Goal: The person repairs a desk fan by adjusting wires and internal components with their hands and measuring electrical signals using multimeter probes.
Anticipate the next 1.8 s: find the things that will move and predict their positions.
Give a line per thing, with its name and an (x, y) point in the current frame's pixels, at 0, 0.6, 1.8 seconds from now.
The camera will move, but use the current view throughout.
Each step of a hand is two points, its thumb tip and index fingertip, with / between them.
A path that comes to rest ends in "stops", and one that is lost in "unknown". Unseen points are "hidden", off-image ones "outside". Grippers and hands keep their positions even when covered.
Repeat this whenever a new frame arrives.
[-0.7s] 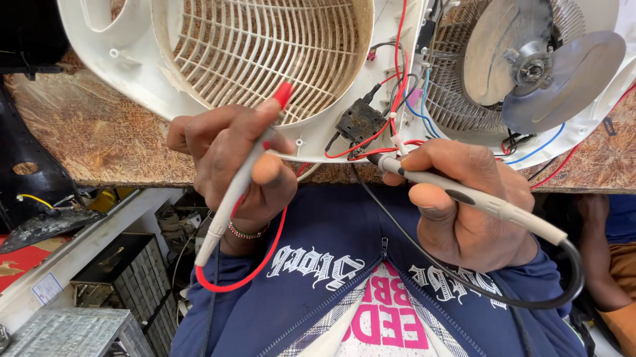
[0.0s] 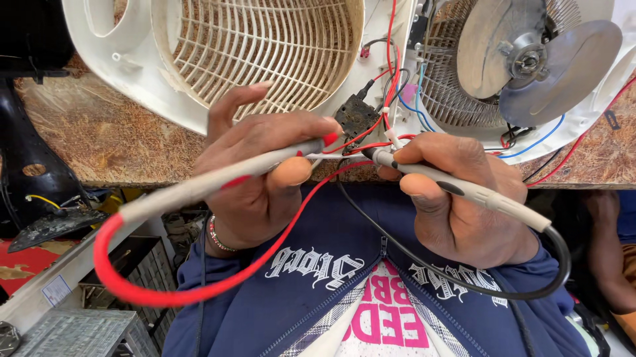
grey multimeter probe with red lead: (227, 178) (271, 126) (327, 159)
left hand: (299, 167)/(328, 134) (331, 146)/(326, 139) (372, 148)/(347, 147)

